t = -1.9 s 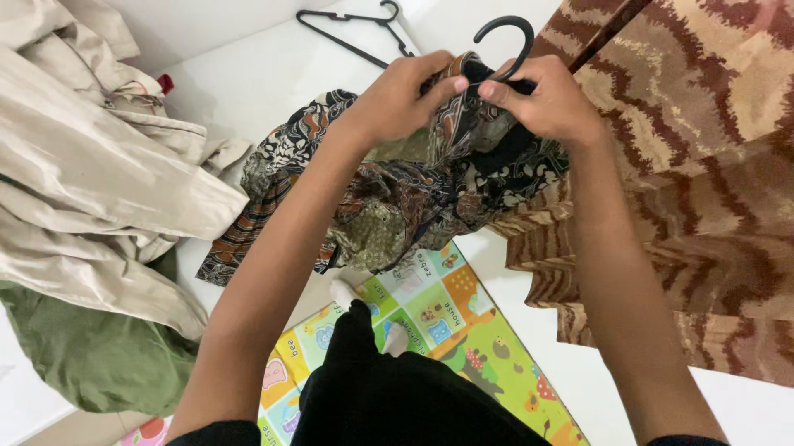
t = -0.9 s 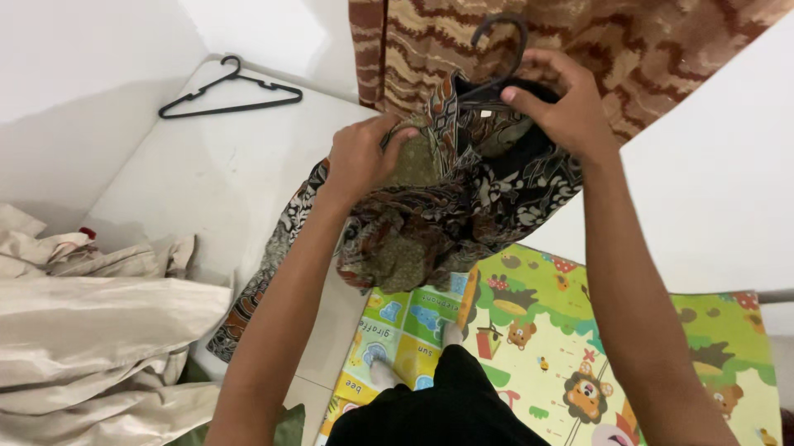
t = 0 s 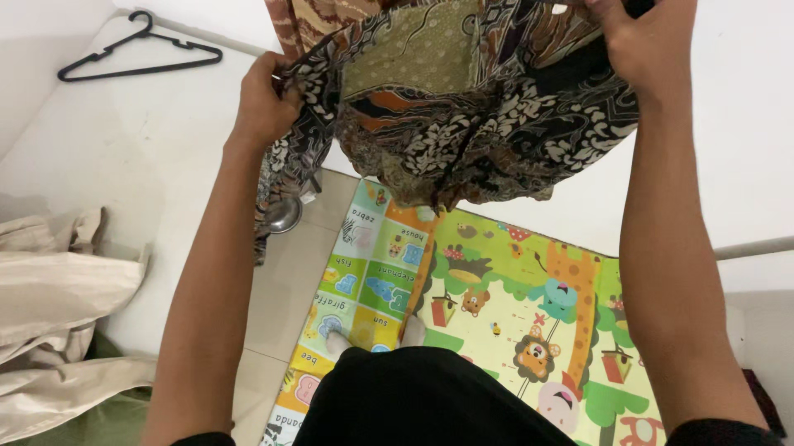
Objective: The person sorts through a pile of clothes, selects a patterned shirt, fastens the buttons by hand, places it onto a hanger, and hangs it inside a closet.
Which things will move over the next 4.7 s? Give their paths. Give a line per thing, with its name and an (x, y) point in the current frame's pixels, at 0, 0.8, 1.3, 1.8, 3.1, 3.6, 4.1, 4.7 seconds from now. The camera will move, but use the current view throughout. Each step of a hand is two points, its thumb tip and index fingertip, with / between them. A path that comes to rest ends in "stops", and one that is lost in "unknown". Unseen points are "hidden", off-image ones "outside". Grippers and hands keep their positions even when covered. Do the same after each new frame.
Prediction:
dark patterned batik shirt: (453, 111) (396, 152) (325, 172) (313, 188) (309, 199) (309, 187) stops
black plastic hanger: (496, 6) (408, 48) (329, 56) (327, 97) (309, 114) (300, 106) (300, 88) (312, 82)
left hand: (300, 90)/(292, 78) (330, 81)/(328, 76) (286, 87)/(277, 57) (290, 84)/(293, 87) (285, 113)/(301, 118) (270, 115)/(281, 105) (266, 96)/(268, 84) (271, 103)/(270, 86)
right hand: (613, 7)/outside (432, 60)/(445, 52) (376, 67)/(391, 62) (359, 97)/(373, 96) (335, 103)/(336, 103) (332, 92)/(334, 88) (328, 80)/(342, 85) (346, 75)/(363, 85)

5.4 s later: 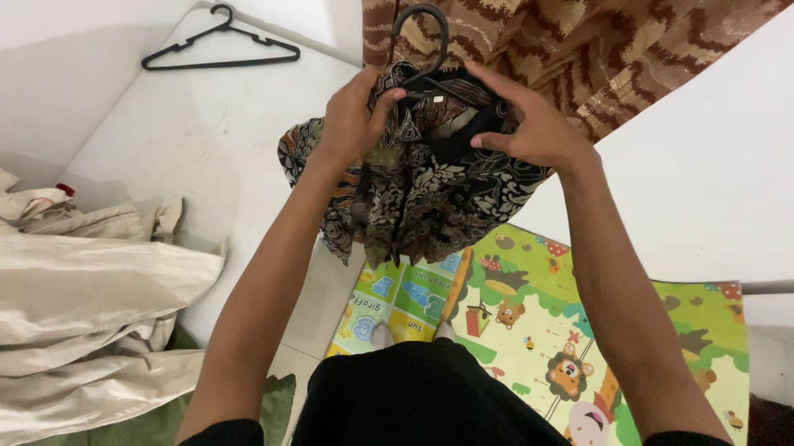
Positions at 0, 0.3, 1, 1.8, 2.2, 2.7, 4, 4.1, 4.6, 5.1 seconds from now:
dark patterned batik shirt: (416, 173) (413, 172) (415, 174) (439, 170) (433, 175) (441, 175) (565, 226) (581, 225) (682, 236) outside
black plastic hanger: (428, 77) (421, 75) (440, 89) (475, 88) (465, 93) (472, 97) (624, 180) (643, 179) (760, 215) outside
left hand: (402, 93)/(383, 82) (396, 88)/(381, 67) (412, 94)/(394, 86) (394, 99)/(374, 112) (380, 94)/(376, 96) (439, 104)/(437, 92) (546, 153)/(544, 152) (568, 154)/(564, 150) (682, 176)/(677, 169) outside
right hand: (472, 145)/(472, 75) (463, 115)/(465, 104) (456, 107)/(467, 106) (495, 98)/(503, 89) (486, 95)/(495, 96) (487, 102)/(494, 103) (640, 221)/(645, 224) (658, 218)/(662, 222) (774, 257)/(767, 262) outside

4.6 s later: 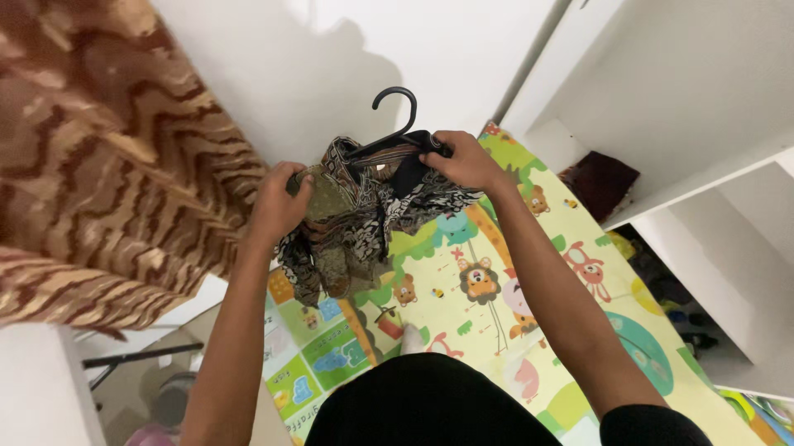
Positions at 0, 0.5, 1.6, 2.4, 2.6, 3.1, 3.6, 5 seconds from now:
dark patterned batik shirt: (366, 211) (503, 119) (648, 80) (684, 75) (665, 70) (683, 46) (707, 43) (781, 38)
black plastic hanger: (385, 142) (543, 65) (757, 8) (771, 18) (746, 22) outside outside outside
left hand: (311, 177)/(305, 171) (461, 68)/(457, 59) outside outside outside (713, 42)/(719, 30) (740, 26)/(755, 5) outside
right hand: (425, 160)/(430, 162) (567, 99)/(560, 100) (759, 53)/(755, 66) (771, 47)/(764, 55) (735, 52)/(729, 62) outside/(772, 1) outside outside

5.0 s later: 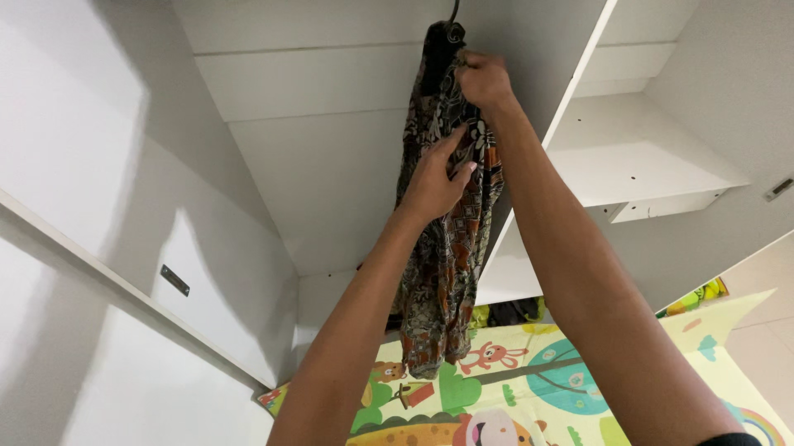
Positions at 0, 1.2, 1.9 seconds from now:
dark patterned batik shirt: (447, 211) (437, 179) (437, 179)
left hand: (473, 164)/(461, 125) (359, 314)/(360, 318) outside
right hand: (460, 69)/(461, 54) (462, 283)/(462, 286) (397, 368)/(388, 369)

